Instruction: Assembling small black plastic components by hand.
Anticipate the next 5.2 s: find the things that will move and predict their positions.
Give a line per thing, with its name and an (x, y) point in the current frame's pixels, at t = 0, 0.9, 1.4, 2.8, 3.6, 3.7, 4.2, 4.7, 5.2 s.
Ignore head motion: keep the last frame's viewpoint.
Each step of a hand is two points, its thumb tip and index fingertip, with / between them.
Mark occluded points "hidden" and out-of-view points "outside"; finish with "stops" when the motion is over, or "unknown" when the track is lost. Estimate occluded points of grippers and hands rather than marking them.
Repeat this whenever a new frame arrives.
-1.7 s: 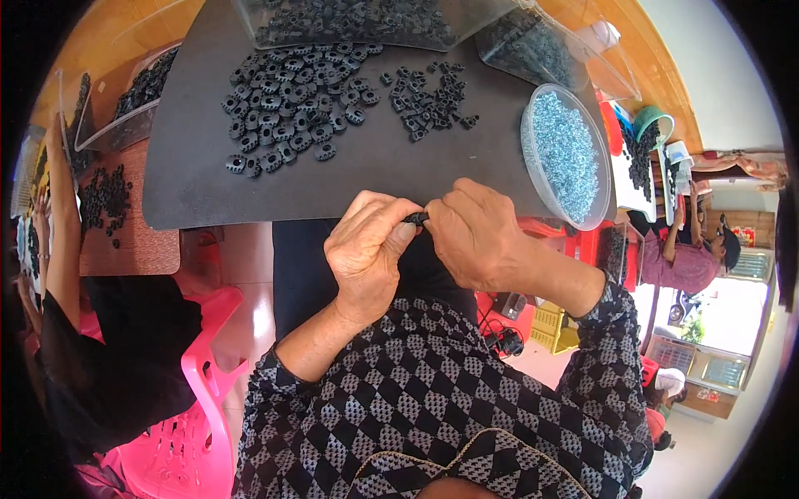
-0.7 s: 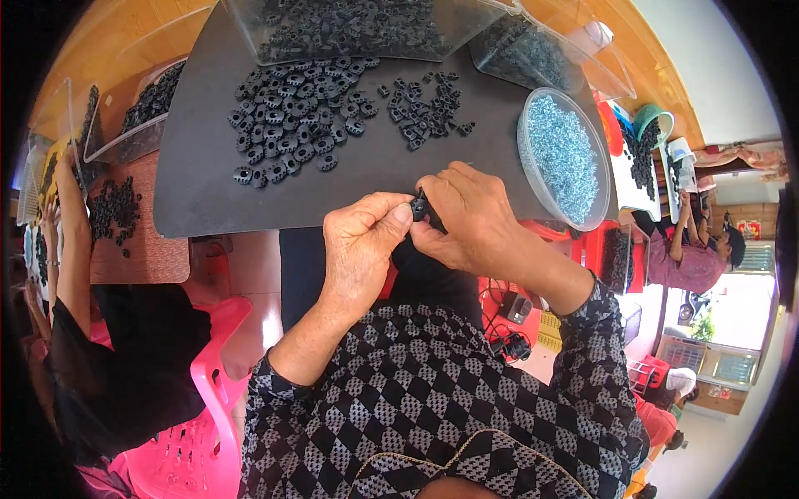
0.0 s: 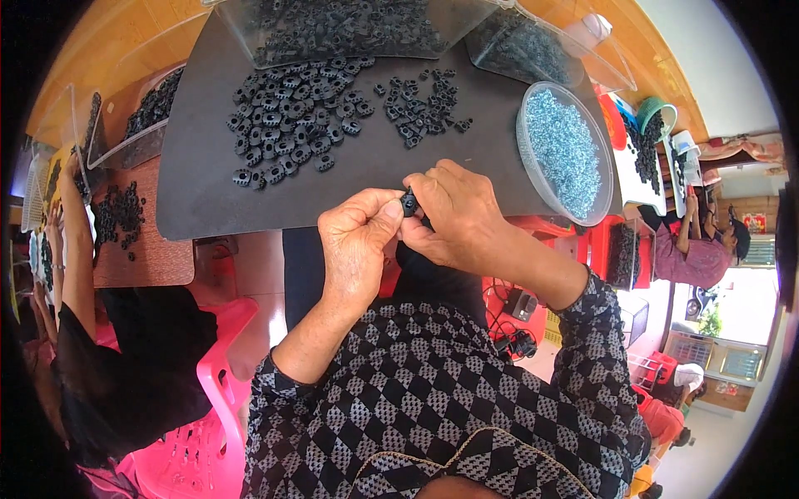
black oval plastic housing: (408, 202) (613, 34) hidden hidden hidden hidden hidden hidden hidden
black oval plastic housing: hidden hidden hidden (402, 196) (418, 188) (422, 188) (429, 193) (401, 174) (374, 147)
small metal spring: hidden hidden hidden hidden hidden hidden (494, 177) (443, 177) (388, 179)
left hand: (400, 203)/(404, 199) (332, 179)/(328, 160) (357, 186)/(360, 165) (401, 201)/(402, 188) (418, 193)/(420, 178) (421, 193)/(422, 178) (427, 196)/(429, 179) (401, 179)/(395, 164) (374, 156)/(367, 143)
right hand: (414, 214)/(412, 188) (599, 36)/(606, 36) (584, 32)/(598, 32) (532, 162)/(536, 158) (557, 151)/(561, 146) (555, 153)/(558, 147) (506, 182)/(503, 174) (414, 191)/(418, 179) (407, 185)/(411, 158)

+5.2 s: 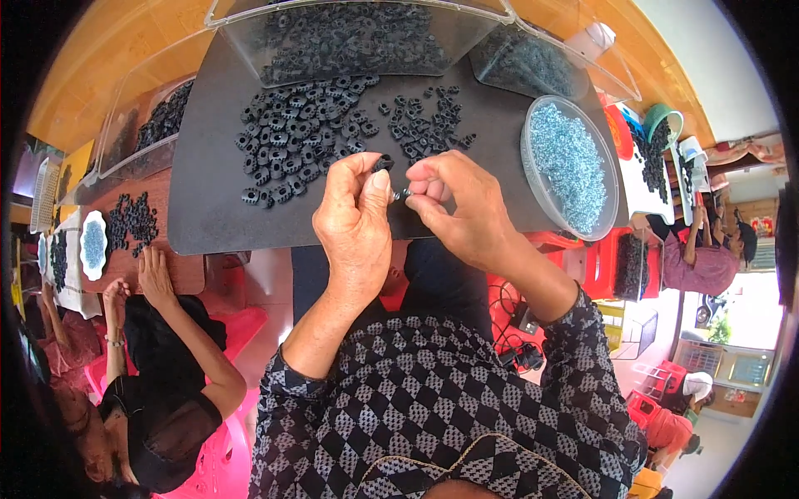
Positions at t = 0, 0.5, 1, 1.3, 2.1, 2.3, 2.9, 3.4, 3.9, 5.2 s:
black oval plastic housing: (382, 165) (369, 171) (374, 178) (390, 192) (396, 197) (395, 197) (398, 199) stops
small black plastic plunger: (464, 143) (464, 143) (464, 143) (464, 143) (464, 143) (464, 143) hidden hidden (409, 189) (408, 194)
small metal spring: (404, 192) (394, 140) stops
left hand: (382, 174)/(376, 160) (370, 178)/(364, 163) (373, 184)/(373, 169) (386, 196)/(390, 180) (396, 205)/(398, 185) (394, 206)/(392, 187) (397, 206)/(394, 188) (398, 206)/(395, 188) (395, 205)/(399, 189) (398, 212)/(400, 194)
right hand: (415, 202)/(418, 175) (408, 142)/(407, 129) (404, 200)/(411, 189) (421, 181)/(420, 171) (416, 216)/(410, 183) (440, 202)/(429, 178) (467, 151)/(468, 143) (478, 165)/(476, 157) (424, 188)/(418, 175) (419, 196)/(414, 179)

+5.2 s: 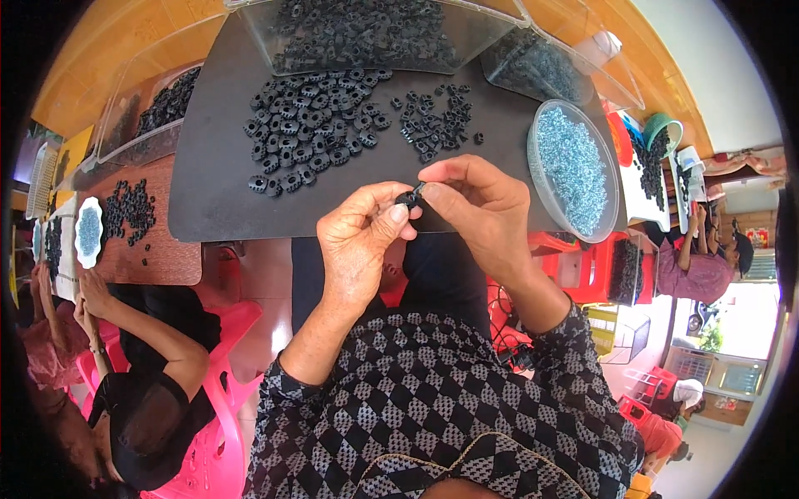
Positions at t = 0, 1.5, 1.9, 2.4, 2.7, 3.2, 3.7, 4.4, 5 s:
black oval plastic housing: (407, 200) (403, 208) (405, 214) (411, 218) (414, 223) (415, 227) (418, 215) (411, 208) (409, 205)
small black plastic plunger: (418, 190) (408, 202) (408, 208) (419, 209) (423, 215) hidden hidden hidden hidden
left hand: (406, 207)/(408, 189) (403, 215)/(402, 191) (405, 219)/(406, 201) (410, 224)/(413, 207) (416, 226)/(414, 211) (415, 227)/(414, 217) (414, 224)/(415, 209) (413, 212)/(414, 200) (397, 200)/(405, 193)
right hand: (429, 192)/(424, 174) (425, 200)/(420, 191) (426, 205)/(420, 195) (434, 217)/(426, 197) (435, 221)/(449, 214) (432, 244)/(445, 229) (434, 236)/(444, 220) (421, 227)/(434, 217) (410, 223)/(428, 211)

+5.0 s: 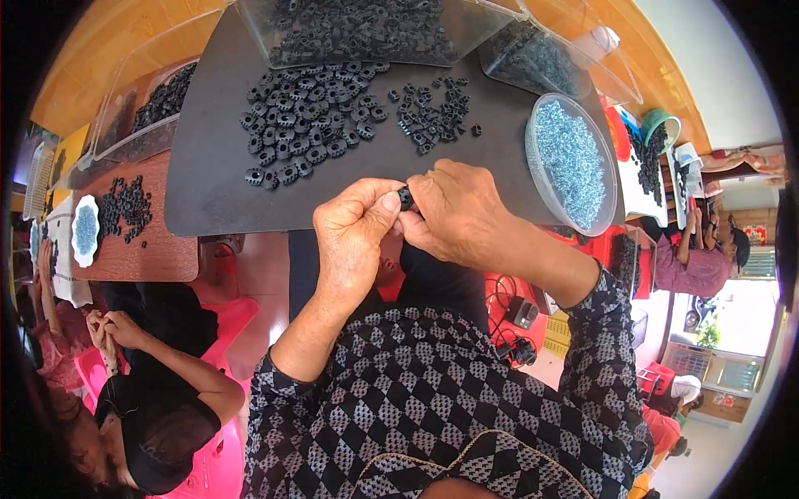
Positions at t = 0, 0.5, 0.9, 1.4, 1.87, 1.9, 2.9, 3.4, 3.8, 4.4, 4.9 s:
black oval plastic housing: (406, 198) (487, 153) (587, 33) hidden hidden hidden hidden hidden hidden hidden hidden
black oval plastic housing: hidden hidden hidden hidden hidden hidden (411, 184) (408, 182) (406, 185) (381, 163) (371, 172)
small black plastic plunger: (476, 130) (476, 130) (476, 130) (476, 130) (476, 130) (476, 130) (449, 162) (434, 180) (425, 183) hidden hidden
left hand: (394, 193)/(402, 186) (407, 206)/(406, 198) (379, 167)/(378, 149) (343, 151)/(348, 128) (370, 122)/(367, 111) (370, 122)/(367, 113) (413, 183)/(413, 167) (404, 182)/(404, 168) (401, 185)/(399, 173) (371, 163)/(380, 162) (363, 173)/(363, 167)
right hand: (407, 216)/(425, 204) (483, 171)/(494, 134) (580, 37)/(590, 37) (561, 49)/(566, 38) (488, 137)/(493, 125) (488, 138)/(493, 127) (472, 135)/(480, 132) (448, 182)/(442, 179) (438, 187)/(432, 184) (411, 167)/(418, 153) (415, 138)/(417, 133)

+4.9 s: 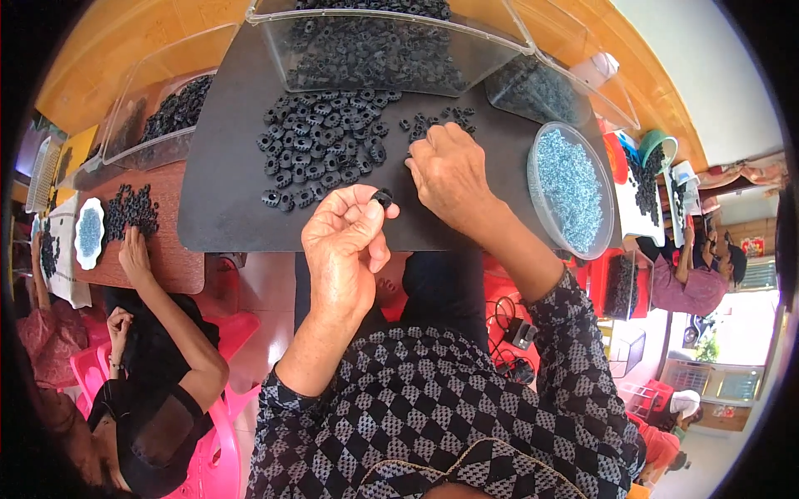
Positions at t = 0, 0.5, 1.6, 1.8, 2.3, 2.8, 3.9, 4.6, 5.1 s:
black oval plastic housing: (382, 198) (390, 202) (416, 207) (417, 201) (419, 187) (428, 195) (437, 229) (435, 238) (428, 242)
small black plastic plunger: hidden hidden hidden hidden hidden hidden (451, 223) (447, 228) (439, 238)
left hand: (375, 199)/(374, 194) (384, 206)/(380, 195) (412, 210)/(409, 200) (421, 213)/(419, 201) (415, 189)/(425, 185) (427, 198)/(434, 188) (438, 234)/(438, 214) (436, 245)/(437, 225) (432, 247)/(432, 227)
right hand: (422, 165)/(424, 161) (416, 163)/(419, 157) (433, 229)/(433, 187) (433, 241)/(434, 196) (446, 230)/(445, 216) (421, 234)/(429, 220) (462, 227)/(463, 217) (455, 235)/(453, 221) (451, 238)/(451, 231)

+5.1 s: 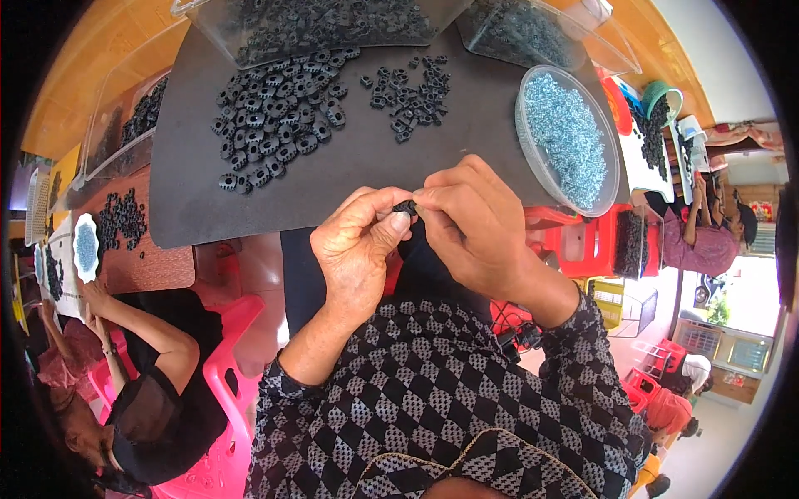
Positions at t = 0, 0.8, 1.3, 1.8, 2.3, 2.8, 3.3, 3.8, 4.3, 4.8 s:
left hand: (409, 214)/(407, 192) (417, 217)/(411, 197) (410, 208)/(407, 193) (403, 200)/(402, 189) (398, 198)/(400, 193) (399, 200)/(402, 197) (408, 219)/(404, 196) stops
right hand: (430, 203)/(425, 194) (432, 207)/(424, 192) (430, 218)/(429, 182) (409, 223)/(408, 176) (407, 224)/(405, 179) (423, 205)/(414, 193) (427, 203)/(426, 197) (420, 216)/(431, 205) stops

